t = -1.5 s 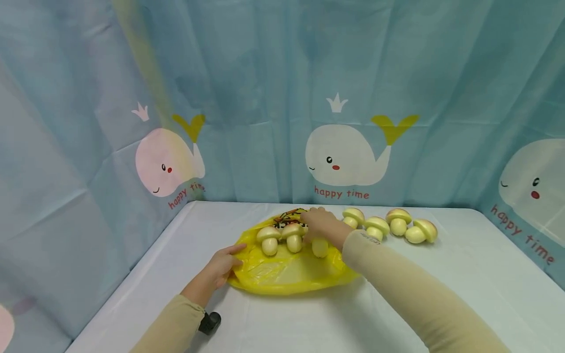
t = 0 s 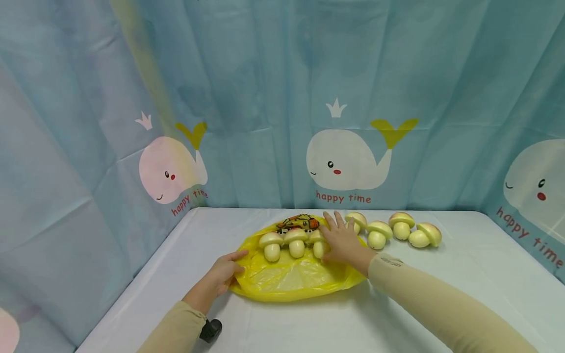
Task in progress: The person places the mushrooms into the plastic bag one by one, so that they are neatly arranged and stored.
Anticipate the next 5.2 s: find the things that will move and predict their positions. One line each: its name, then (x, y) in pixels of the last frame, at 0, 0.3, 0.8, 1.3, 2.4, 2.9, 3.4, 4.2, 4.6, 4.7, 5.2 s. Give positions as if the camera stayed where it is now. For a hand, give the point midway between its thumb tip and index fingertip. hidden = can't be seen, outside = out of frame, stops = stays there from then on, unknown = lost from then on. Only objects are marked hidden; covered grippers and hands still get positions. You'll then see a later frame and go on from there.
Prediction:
cream toy mushroom: (426, 235) (426, 235) (426, 235) (426, 235) (426, 235) (422, 236) (423, 236) (421, 236) (421, 233) (420, 233) (411, 228)
right hand: (315, 245) (315, 244) (317, 238) (345, 226) (410, 220) (423, 222) (423, 225) (420, 226) (424, 224) (423, 224) (413, 221)

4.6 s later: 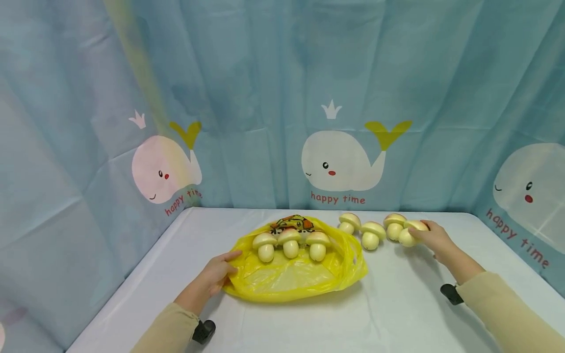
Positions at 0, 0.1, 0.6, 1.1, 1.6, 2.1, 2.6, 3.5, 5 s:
cream toy mushroom: (413, 233) (413, 233) (403, 229) (392, 228) (377, 225) (352, 227) (329, 241) (292, 258) (260, 277)
right hand: (416, 225) (416, 224) (406, 222) (390, 222) (373, 219) (351, 219) (328, 232) (291, 253) (257, 277)

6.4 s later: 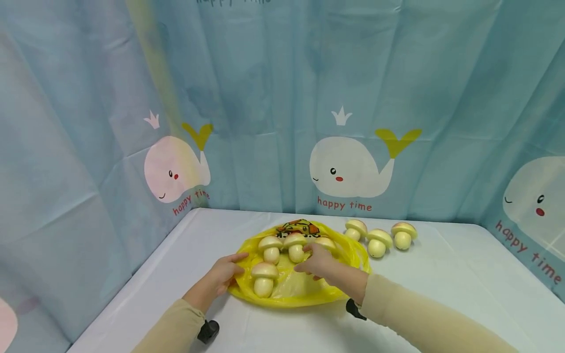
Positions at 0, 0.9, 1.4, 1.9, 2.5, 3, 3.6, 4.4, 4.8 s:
right hand: (293, 263) (323, 248) (320, 244) (321, 245) (326, 245) (342, 238) (368, 231) (375, 235) (374, 239)

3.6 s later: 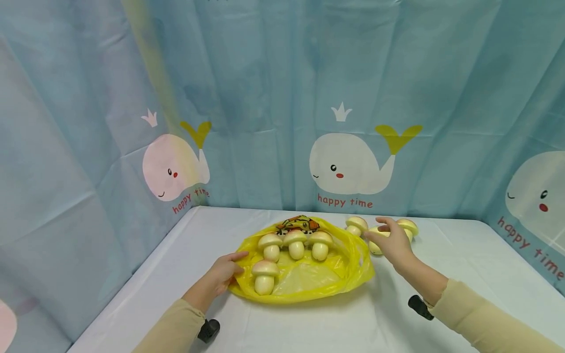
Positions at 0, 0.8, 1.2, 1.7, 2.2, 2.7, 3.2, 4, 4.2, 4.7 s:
cream toy mushroom: (377, 241) (377, 241) (378, 240) (379, 241) (382, 235) (375, 233) (365, 231) (326, 254) (319, 256) (303, 272)
right hand: (368, 228) (376, 232) (375, 236) (378, 237) (384, 231) (379, 229) (367, 228) (328, 250) (318, 254) (300, 268)

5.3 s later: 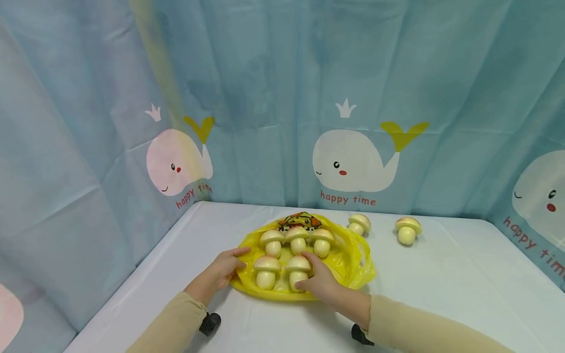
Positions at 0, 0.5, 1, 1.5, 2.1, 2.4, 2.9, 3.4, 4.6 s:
right hand: (293, 271) (298, 271) (301, 271) (292, 273) (305, 272) (322, 255) (344, 236) (357, 222) (357, 220)

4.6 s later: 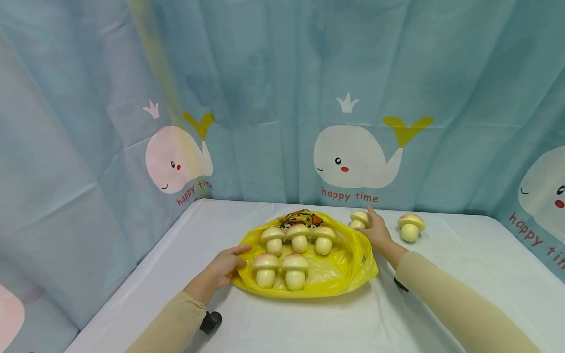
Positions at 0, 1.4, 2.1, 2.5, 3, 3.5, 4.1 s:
cream toy mushroom: (359, 222) (360, 222) (362, 222) (369, 222) (372, 221) (366, 218) (341, 237)
right hand: (359, 217) (359, 220) (358, 219) (364, 218) (367, 211) (362, 208) (334, 230)

